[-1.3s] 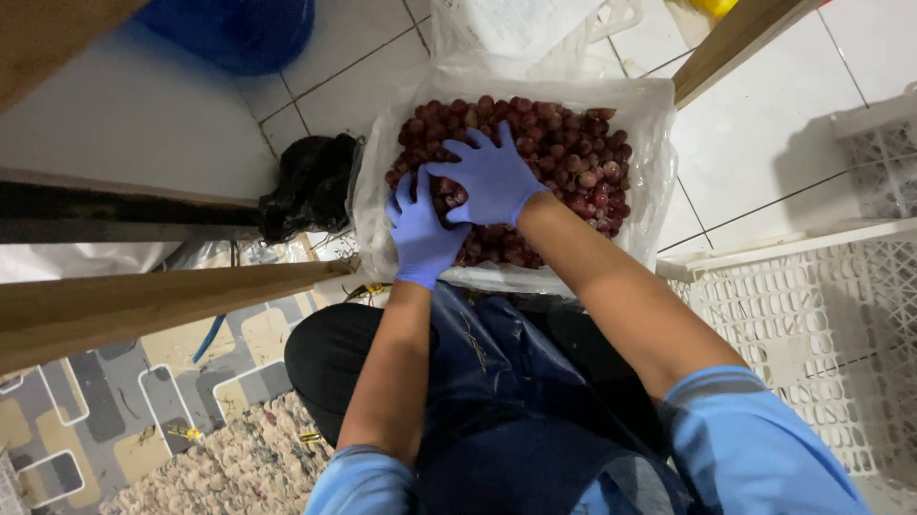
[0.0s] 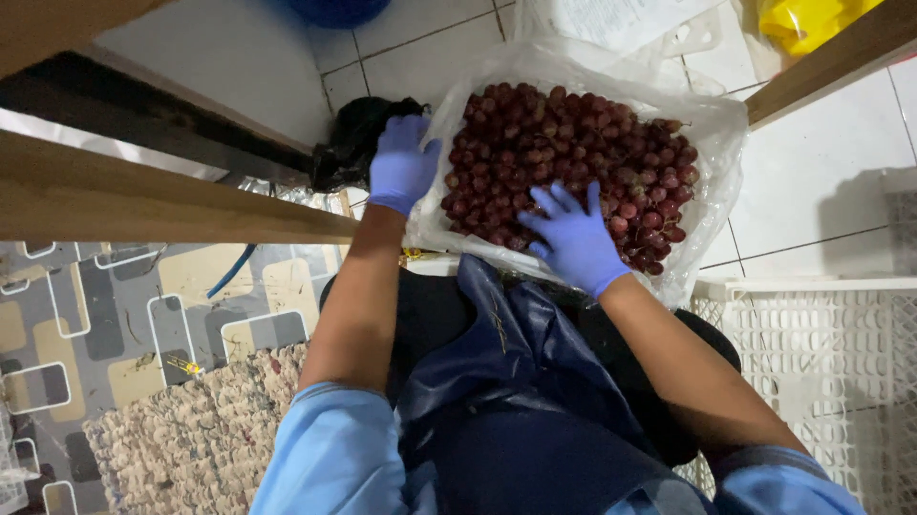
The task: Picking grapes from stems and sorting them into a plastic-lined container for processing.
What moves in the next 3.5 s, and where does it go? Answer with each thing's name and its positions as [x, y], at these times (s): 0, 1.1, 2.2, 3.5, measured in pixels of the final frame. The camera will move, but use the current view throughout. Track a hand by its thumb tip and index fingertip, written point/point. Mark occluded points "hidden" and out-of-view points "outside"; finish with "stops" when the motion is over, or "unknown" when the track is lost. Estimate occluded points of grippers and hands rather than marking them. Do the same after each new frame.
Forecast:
left hand: [444, 146]/[431, 131] [394, 146]/[373, 112] [425, 191]/[383, 118] [506, 130]/[517, 117]
right hand: [532, 240]/[524, 212] [798, 223]/[849, 199] [692, 197]/[742, 183] [605, 142]/[598, 128]

